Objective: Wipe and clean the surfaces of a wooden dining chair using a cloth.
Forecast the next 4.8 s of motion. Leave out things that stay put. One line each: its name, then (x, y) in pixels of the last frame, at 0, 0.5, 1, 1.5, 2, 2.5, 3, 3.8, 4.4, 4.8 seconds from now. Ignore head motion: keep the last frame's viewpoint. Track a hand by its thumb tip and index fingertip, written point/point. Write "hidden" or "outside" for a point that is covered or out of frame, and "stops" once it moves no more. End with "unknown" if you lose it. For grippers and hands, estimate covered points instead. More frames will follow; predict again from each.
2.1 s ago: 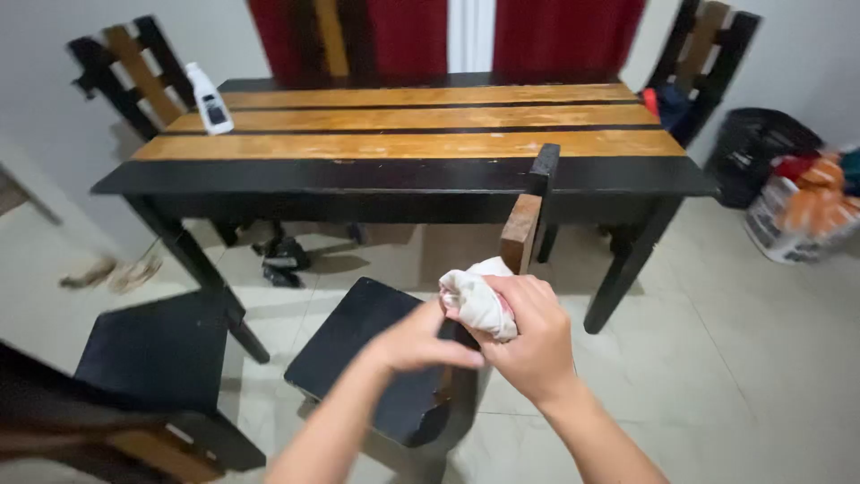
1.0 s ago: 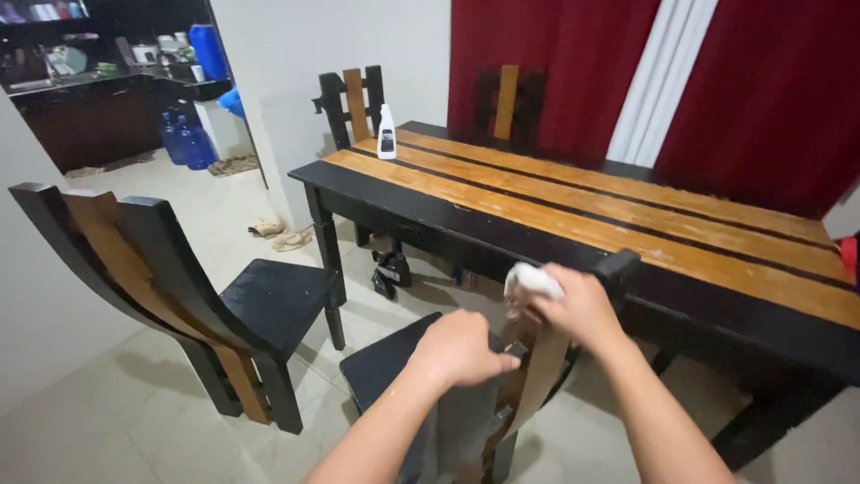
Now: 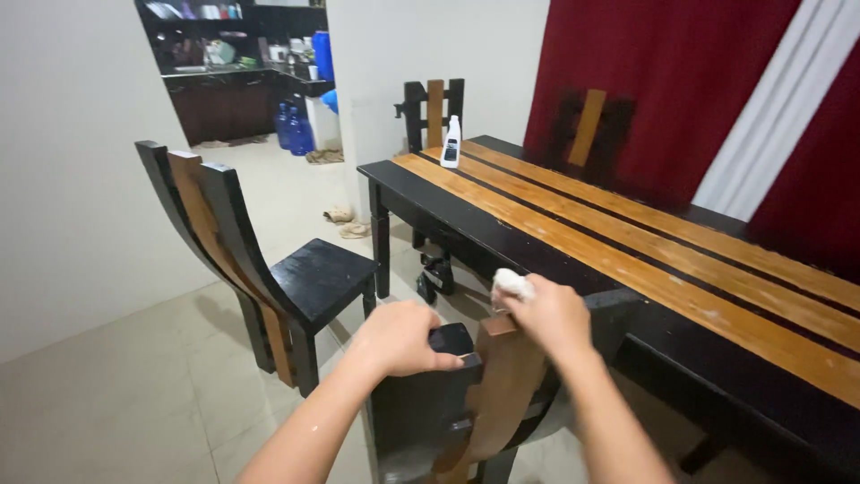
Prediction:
white patterned cleaning cloth: (512, 288) (503, 308) (566, 299) (551, 310) (510, 273) (484, 283) (499, 292) (462, 334) (471, 338) (474, 353)
left hand: (456, 367)/(426, 346) (450, 352)/(422, 339) (532, 337)/(502, 326) (472, 315)/(442, 341) (445, 301)/(431, 315) (431, 292)/(412, 314) (449, 300)/(423, 317) (437, 299)/(421, 315) (443, 303)/(427, 319) (444, 306)/(427, 320)
right hand: (492, 300)/(513, 296) (511, 323)/(508, 297) (570, 324)/(574, 297) (534, 343)/(548, 308) (476, 325)/(490, 283) (473, 295)/(486, 283) (484, 301)/(501, 290) (456, 374)/(456, 334) (473, 382)/(460, 337) (481, 402)/(465, 347)

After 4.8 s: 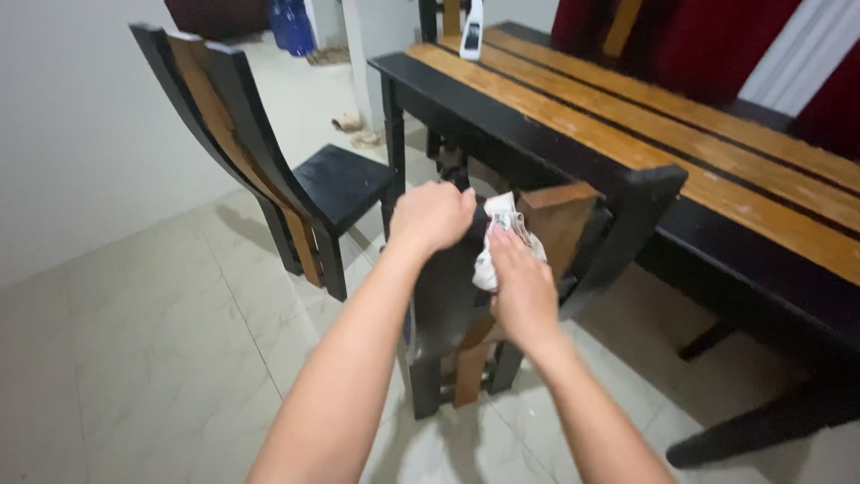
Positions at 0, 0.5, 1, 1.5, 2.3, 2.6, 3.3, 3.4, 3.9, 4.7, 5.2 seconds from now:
white patterned cleaning cloth: (501, 239) (509, 262) (490, 247) (507, 266) (575, 219) (575, 214) (606, 208) (606, 201) (629, 196) (634, 191) (601, 221)
left hand: (471, 192)/(451, 210) (479, 192)/(466, 204) (476, 175)/(471, 208) (494, 184)/(455, 193) (535, 186)/(523, 206) (539, 189)/(527, 206) (538, 196)/(522, 211) stops
right hand: (506, 288)/(492, 233) (498, 300)/(514, 254) (471, 290)/(469, 240) (515, 301)/(515, 268) (572, 274)/(563, 226) (572, 246)/(559, 219) (592, 191)/(599, 182) (589, 169)/(599, 179) (618, 178)/(626, 167) (583, 213)/(623, 183) (550, 256)/(579, 220)

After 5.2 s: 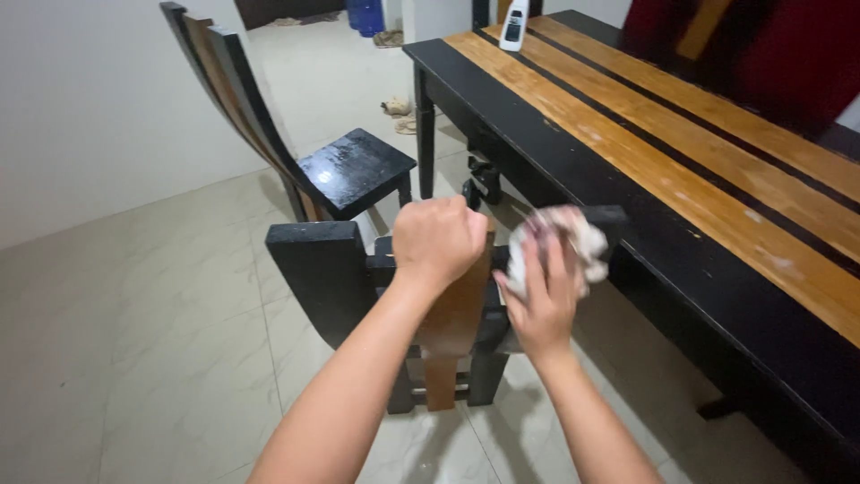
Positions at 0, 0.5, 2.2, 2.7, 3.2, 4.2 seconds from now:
white patterned cleaning cloth: (558, 249) (533, 223) (477, 222) (458, 220) (468, 192) (476, 275)
left hand: (473, 209)/(458, 222) (472, 215)/(456, 227) (464, 196)/(459, 172) (443, 195)/(447, 169) (447, 179)/(450, 148) (403, 230)/(413, 201)
right hand: (497, 277)/(529, 242) (499, 268)/(503, 230) (496, 290)/(595, 164) unknown

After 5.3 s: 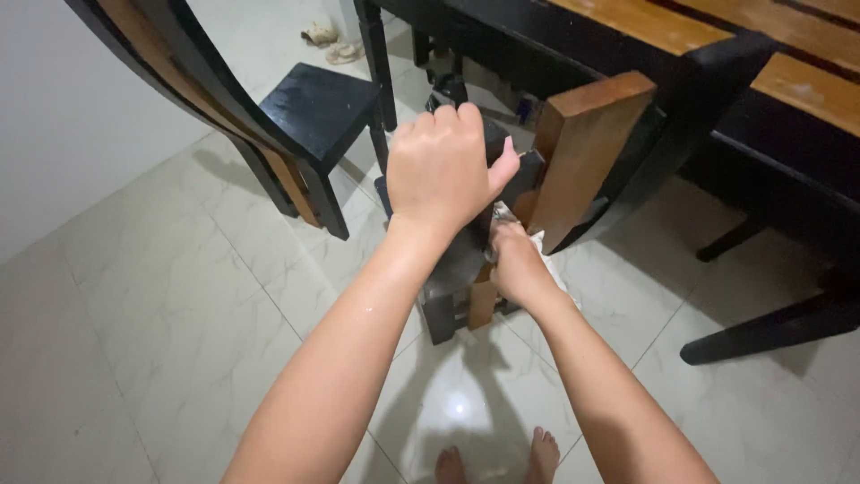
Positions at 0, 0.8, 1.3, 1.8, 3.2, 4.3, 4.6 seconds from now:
white patterned cleaning cloth: (521, 242) (529, 266) (591, 241) (567, 209) (644, 175) (604, 208) (599, 209)
left hand: (507, 146)/(463, 144) (512, 146)/(474, 150) (544, 138)/(528, 114) (588, 131)/(527, 148) (569, 134)/(516, 155) (562, 140)/(508, 158) (571, 139)/(514, 155)
right hand: (503, 268)/(491, 248) (538, 297)/(518, 260) (594, 240)/(599, 208) (565, 238)/(556, 222) (612, 189)/(647, 155) (602, 175)/(594, 141) (600, 173)/(596, 139)

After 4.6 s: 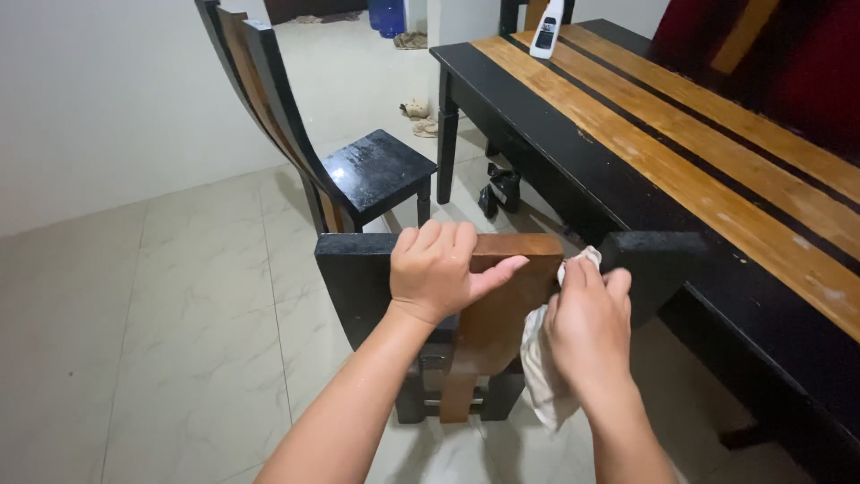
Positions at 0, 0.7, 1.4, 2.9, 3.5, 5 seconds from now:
white patterned cleaning cloth: (548, 336) (542, 324) (549, 342) (456, 282) (451, 362) (374, 205)
left hand: (520, 256)/(460, 255) (517, 253)/(456, 254) (509, 250)/(455, 254) (431, 231)/(420, 230) (426, 194)/(460, 237) (293, 158)/(374, 148)
right hand: (558, 300)/(563, 265) (552, 302)/(555, 268) (574, 307)/(574, 263) (457, 319)/(446, 286) (418, 387)/(398, 365) (356, 216)/(374, 224)

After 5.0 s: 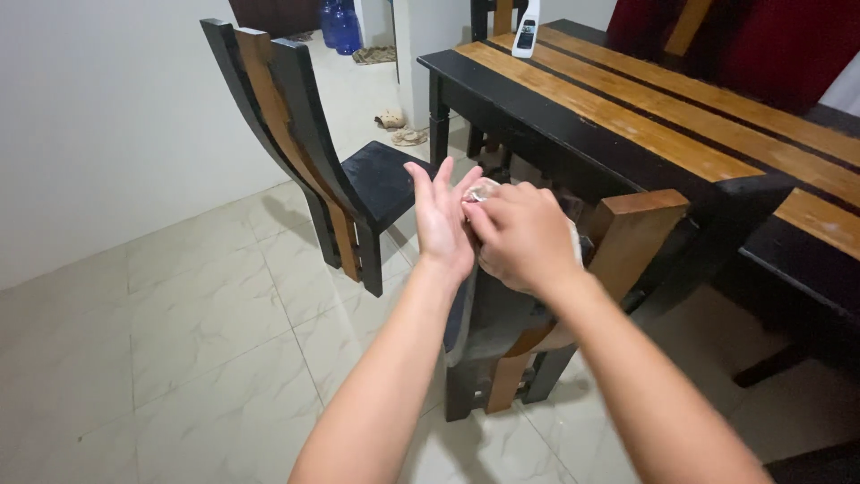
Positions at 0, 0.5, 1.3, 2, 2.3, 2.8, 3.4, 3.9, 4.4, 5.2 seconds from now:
white patterned cleaning cloth: (486, 202) (480, 210) (561, 244) (648, 245) (616, 248) (601, 254) (621, 267) (590, 292) (482, 223) (471, 204)
left hand: (404, 169)/(452, 156) (449, 194)/(456, 178) (441, 215)/(456, 225) (455, 220)/(449, 232) (458, 221)/(454, 228) (499, 213)/(498, 218) (495, 216)/(495, 220) (499, 215)/(496, 219) (488, 222)/(479, 196) (462, 179)/(469, 163)
right hand: (474, 213)/(484, 219) (474, 220)/(478, 218) (461, 219)/(471, 222) (572, 210)/(588, 215) (606, 193)/(612, 202) (584, 281)/(581, 247) (605, 281)/(605, 250) (583, 297)/(592, 264) (552, 176)/(544, 135) (496, 224)/(513, 235)

